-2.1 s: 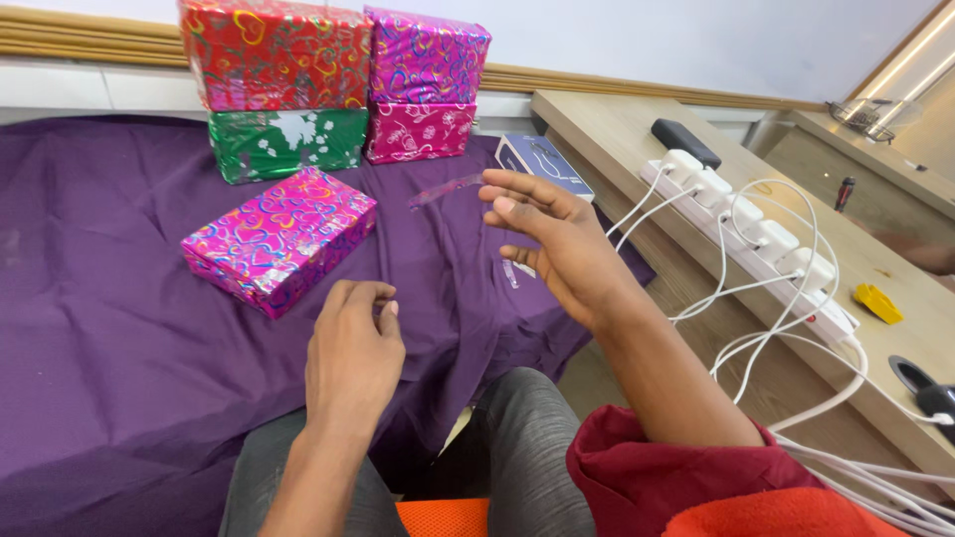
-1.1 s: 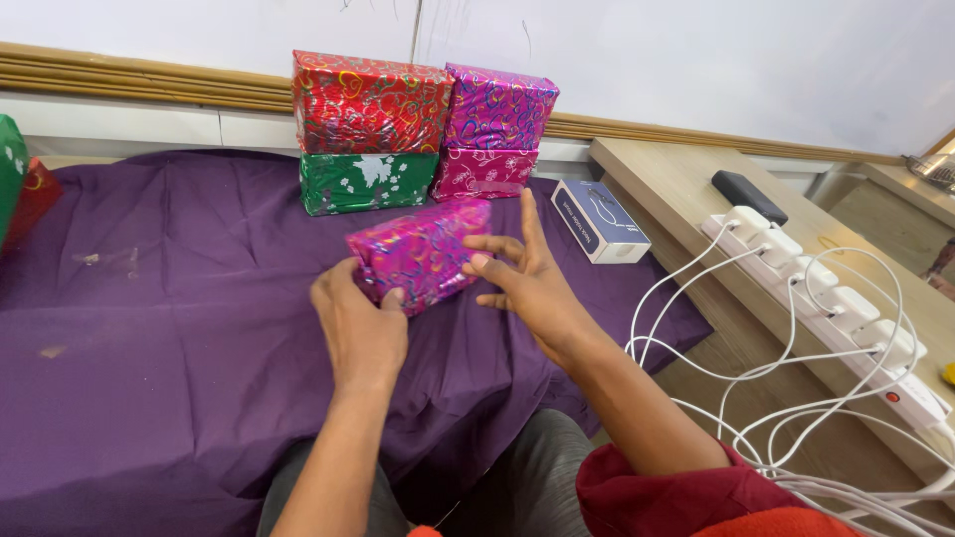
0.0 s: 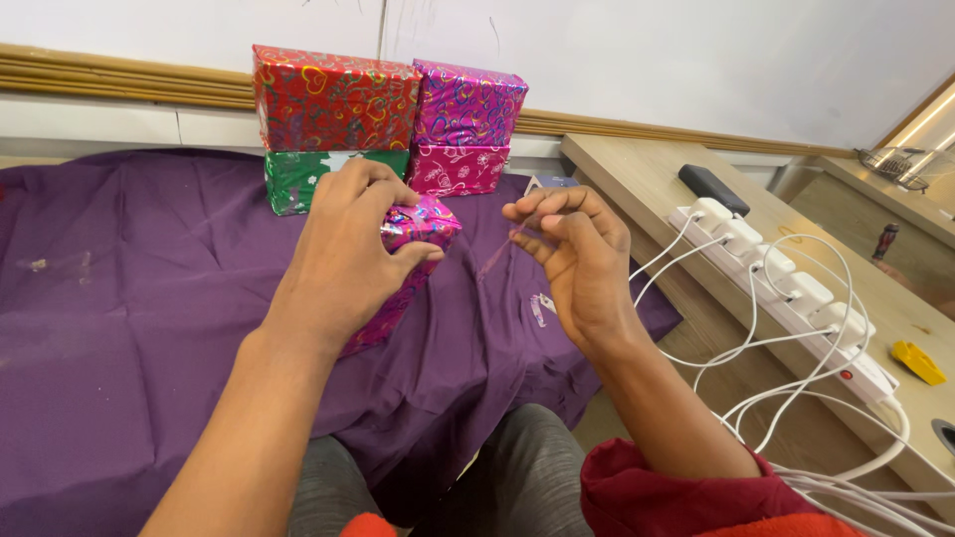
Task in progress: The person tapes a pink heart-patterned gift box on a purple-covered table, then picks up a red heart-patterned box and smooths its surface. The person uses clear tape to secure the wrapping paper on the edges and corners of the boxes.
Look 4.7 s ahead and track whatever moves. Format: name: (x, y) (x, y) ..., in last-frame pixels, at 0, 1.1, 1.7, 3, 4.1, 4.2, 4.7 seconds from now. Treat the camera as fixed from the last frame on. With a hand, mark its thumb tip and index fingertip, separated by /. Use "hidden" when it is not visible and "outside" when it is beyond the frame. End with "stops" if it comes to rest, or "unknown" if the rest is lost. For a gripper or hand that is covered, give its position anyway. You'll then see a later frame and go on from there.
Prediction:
pink heart-patterned gift box: (400, 268) (364, 257) (356, 266) (304, 259) (377, 256) (375, 257) (389, 240)
strip of clear tape: (497, 257) (451, 234) (474, 229) hidden (434, 203) (424, 208) (421, 227)
left hand: (439, 256)/(414, 195) (381, 258)/(341, 196) (366, 266)/(338, 202) (445, 252)/(432, 223) (386, 271)/(369, 208) (386, 274)/(371, 219) (372, 284)/(403, 196)
right hand: (554, 219)/(548, 207) (499, 211)/(504, 207) (471, 240)/(483, 183) (427, 270)/(425, 198) (454, 227)/(422, 241) (445, 226)/(415, 242) (433, 235)/(403, 249)

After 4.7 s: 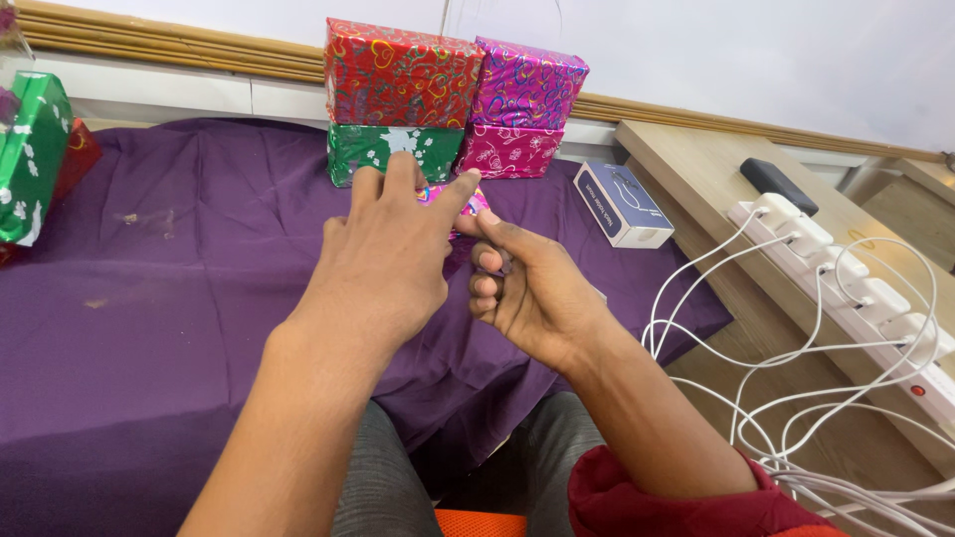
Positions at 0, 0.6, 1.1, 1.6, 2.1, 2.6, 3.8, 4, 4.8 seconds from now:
pink heart-patterned gift box: (445, 216) (458, 212) (464, 212) (452, 223) (462, 229) (469, 219) (468, 229) (474, 230) (382, 261)
strip of clear tape: (477, 204) (470, 212) (470, 216) (473, 218) (476, 226) (475, 226) hidden hidden hidden
left hand: (427, 257)/(463, 173) (438, 243)/(454, 181) (459, 243)/(453, 185) (478, 207)/(452, 183) (457, 194)/(456, 192) (453, 185)/(455, 189) (473, 189)/(435, 196) (466, 182)/(444, 198) (480, 144)/(455, 154)
right hand: (489, 213)/(458, 225) (488, 220)/(471, 237) (479, 223)/(466, 261) (480, 228)/(460, 262) (480, 242)/(453, 275) (474, 239)/(458, 276) (462, 273)/(462, 306) (476, 276)/(477, 310) (595, 284)/(599, 272)

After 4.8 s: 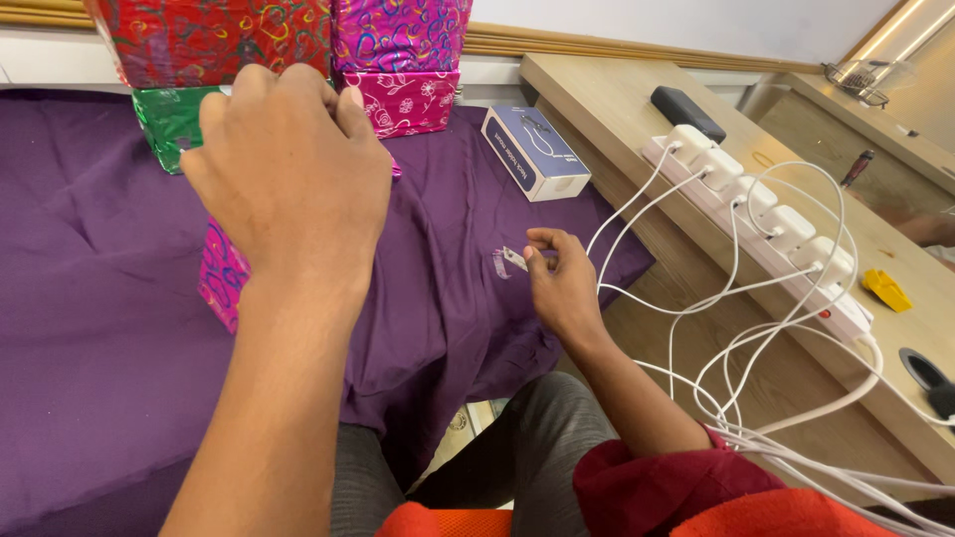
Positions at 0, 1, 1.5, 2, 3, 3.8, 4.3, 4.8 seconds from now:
pink heart-patterned gift box: (246, 261) (348, 170) (347, 217) (306, 204) (328, 206) (318, 212) (315, 209) (327, 211)
second strip of clear tape: (500, 264) (482, 165) (442, 185) (386, 180) (363, 257) (371, 229) (357, 182) (354, 162)
left hand: (349, 97)/(319, 112) (391, 185)/(347, 132) (379, 264)/(313, 150) (315, 228)/(239, 124) (305, 164)/(293, 144) (298, 188)/(296, 160) (273, 160)/(289, 164) (324, 155)/(316, 177)
right hand: (526, 250)/(530, 236) (531, 154)/(509, 169) (450, 164)/(460, 151) (376, 192)/(376, 135) (363, 266)/(327, 202) (361, 243)/(334, 182) (350, 165)/(363, 126) (351, 151)/(363, 138)

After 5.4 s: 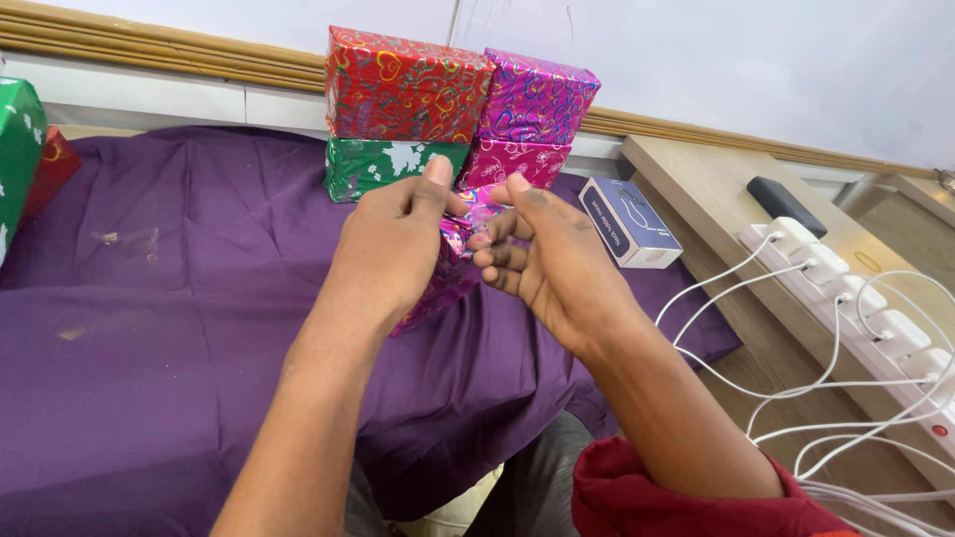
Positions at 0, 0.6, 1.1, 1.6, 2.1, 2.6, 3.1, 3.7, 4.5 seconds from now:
pink heart-patterned gift box: (451, 254) (457, 254) (463, 254) (472, 243) (467, 249) (478, 247) (474, 247) (486, 242) (480, 213)
second strip of clear tape: (480, 228) (484, 263) (472, 230) (469, 218) (472, 223) (481, 227) (484, 232) (478, 246) (493, 225)
left hand: (453, 184)/(452, 214) (480, 225)/(465, 225) (467, 193)/(458, 208) (464, 192)/(459, 197) (459, 204)/(432, 180) (468, 202)/(450, 208) (477, 210)/(450, 213) (471, 213)/(451, 205) (484, 224)/(451, 201)
right hand: (521, 181)/(492, 202) (542, 169)/(483, 201) (479, 230)/(489, 205) (480, 224)/(493, 205) (480, 231)/(494, 206) (496, 236)/(505, 220) (504, 240)/(508, 222) (504, 263)/(507, 249) (508, 237)/(502, 239)

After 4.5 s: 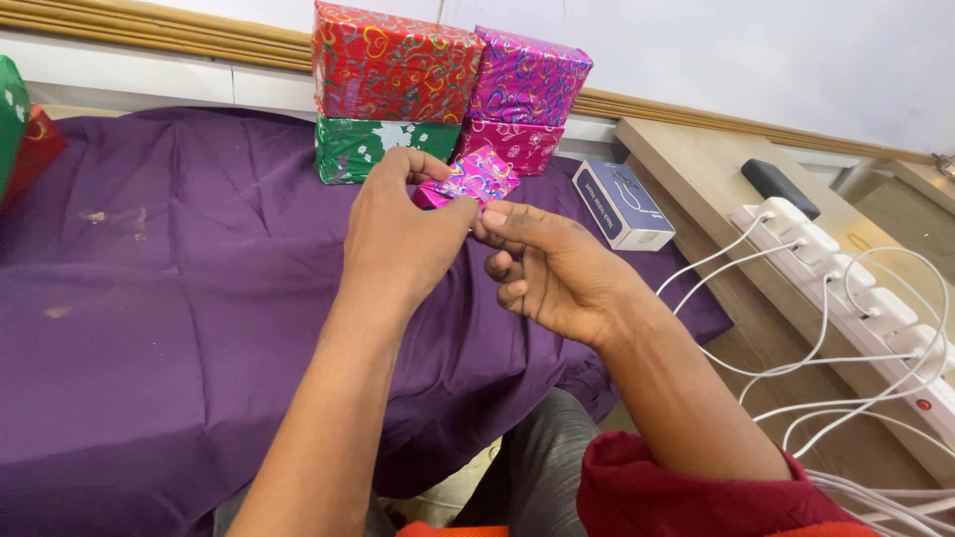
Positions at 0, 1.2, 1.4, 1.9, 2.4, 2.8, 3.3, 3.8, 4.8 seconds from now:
pink heart-patterned gift box: (466, 191) (463, 206) (466, 209) (453, 225) (452, 230) (451, 229) (446, 229) (452, 224) (452, 222)
second strip of clear tape: (479, 203) (482, 203) (483, 206) (484, 208) (475, 212) (467, 215) (459, 211) stops
left hand: (470, 201)/(437, 179) (472, 249)/(443, 162) (468, 241)/(438, 177) (470, 238)/(449, 179) (460, 225)/(458, 177) (459, 212)/(457, 172) (433, 204)/(460, 163) (461, 207)/(455, 171) (455, 202)/(446, 178)
right hand: (494, 215)/(488, 217) (511, 211)/(509, 214) (508, 214)/(506, 216) (506, 217)/(500, 220) (503, 226)/(500, 226) (486, 232)/(484, 236) (476, 229)/(495, 237) (472, 236)/(491, 242) (460, 231)/(483, 237)

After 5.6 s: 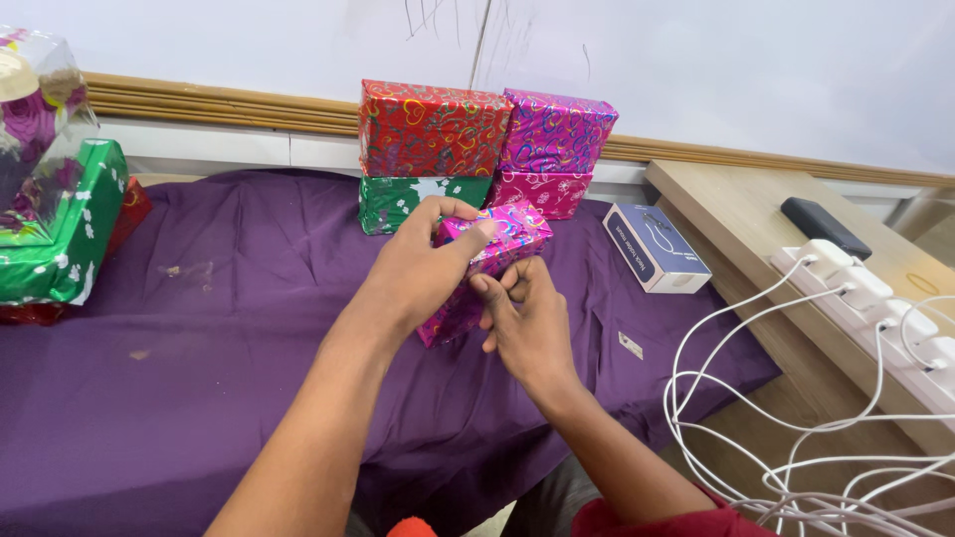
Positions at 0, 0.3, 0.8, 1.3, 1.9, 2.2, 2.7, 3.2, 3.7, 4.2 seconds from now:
pink heart-patterned gift box: (477, 268) (458, 231) (504, 162) (527, 242) (530, 302) (515, 304) (434, 327) (444, 319) (428, 292) (404, 266)
left hand: (490, 242)/(468, 216) (450, 219)/(397, 171) (445, 194)/(391, 183) (486, 197)/(449, 189) (495, 279)/(435, 274) (395, 290)/(396, 329) (400, 295)/(424, 280) (413, 291)/(441, 271) (217, 300)/(163, 339) (31, 279)/(52, 262)
right hand: (483, 283)/(503, 290) (490, 304)/(495, 306) (672, 186)/(629, 187) (626, 213)/(590, 192) (616, 221)/(581, 224) (589, 286)/(608, 230) (521, 334)/(504, 299) (541, 305)/(523, 281) (500, 290)/(466, 294) (475, 260)/(442, 268)

